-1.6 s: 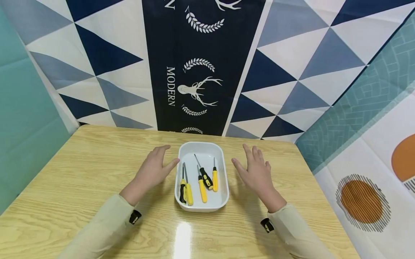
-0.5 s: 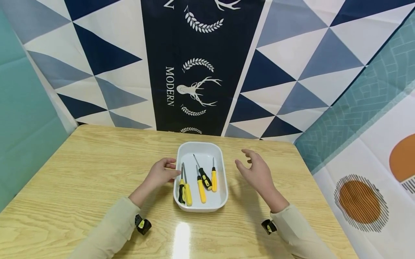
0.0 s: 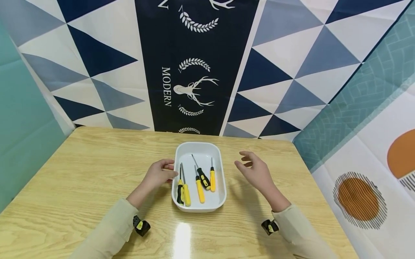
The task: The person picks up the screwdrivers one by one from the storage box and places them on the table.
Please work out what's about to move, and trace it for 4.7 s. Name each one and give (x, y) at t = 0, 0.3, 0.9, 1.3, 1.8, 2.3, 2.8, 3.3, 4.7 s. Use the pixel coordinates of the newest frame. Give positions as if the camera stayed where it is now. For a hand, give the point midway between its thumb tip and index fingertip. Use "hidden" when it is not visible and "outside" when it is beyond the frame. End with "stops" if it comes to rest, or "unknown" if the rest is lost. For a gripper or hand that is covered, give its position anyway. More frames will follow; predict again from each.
right hand: (244, 157) (245, 158) (234, 163) (226, 166) (214, 172) (207, 177) (205, 180) (205, 182) (203, 190)

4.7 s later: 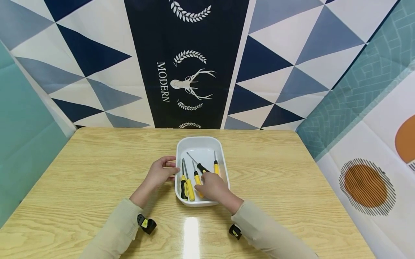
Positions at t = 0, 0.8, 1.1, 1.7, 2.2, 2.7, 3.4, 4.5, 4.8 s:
orange-yellow screwdriver with black collar: (198, 181) (199, 180) (198, 179) (197, 177) (197, 175) (197, 173) (198, 170) (203, 165) (206, 164)
right hand: (205, 185) (207, 187) (207, 187) (204, 181) (205, 180) (204, 177) (205, 172) (210, 168) (213, 167)

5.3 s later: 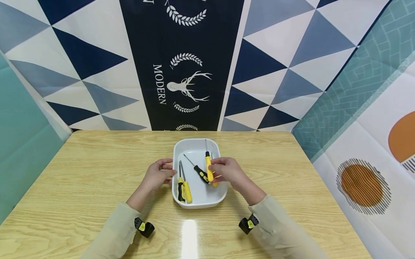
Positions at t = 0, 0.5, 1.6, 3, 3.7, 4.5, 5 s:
orange-yellow screwdriver with black collar: (209, 163) (215, 162) (226, 162) (236, 169) (238, 170) stops
right hand: (215, 166) (221, 164) (234, 164) (243, 172) (245, 172) stops

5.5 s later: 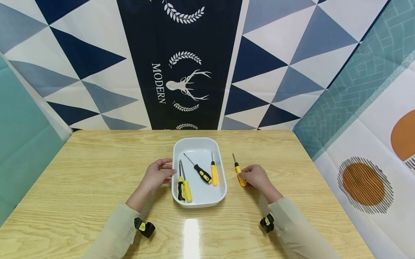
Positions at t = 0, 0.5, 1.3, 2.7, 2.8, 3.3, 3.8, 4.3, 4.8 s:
right hand: (247, 175) (248, 174) (249, 167) (243, 161) (243, 161) (235, 162) (228, 165) (221, 168) (213, 172)

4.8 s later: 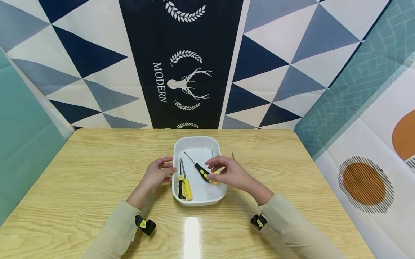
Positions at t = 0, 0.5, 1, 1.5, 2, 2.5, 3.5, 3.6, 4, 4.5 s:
right hand: (213, 170) (207, 174) (202, 176) (201, 176) (199, 177) (196, 179) (193, 183) stops

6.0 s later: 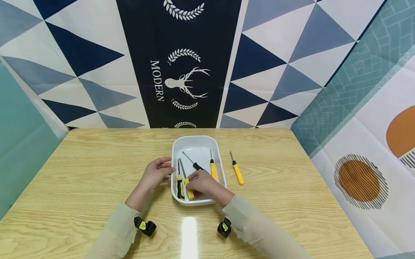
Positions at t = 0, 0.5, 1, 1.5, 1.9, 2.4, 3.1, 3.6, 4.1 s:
lemon-yellow screwdriver with long shaft: (187, 181) (189, 179) (189, 177) (192, 175) (195, 172) (197, 170) (203, 167) (208, 164) (212, 163)
right hand: (193, 185) (196, 182) (196, 180) (199, 178) (201, 175) (205, 173) (210, 170) (214, 168) (219, 166)

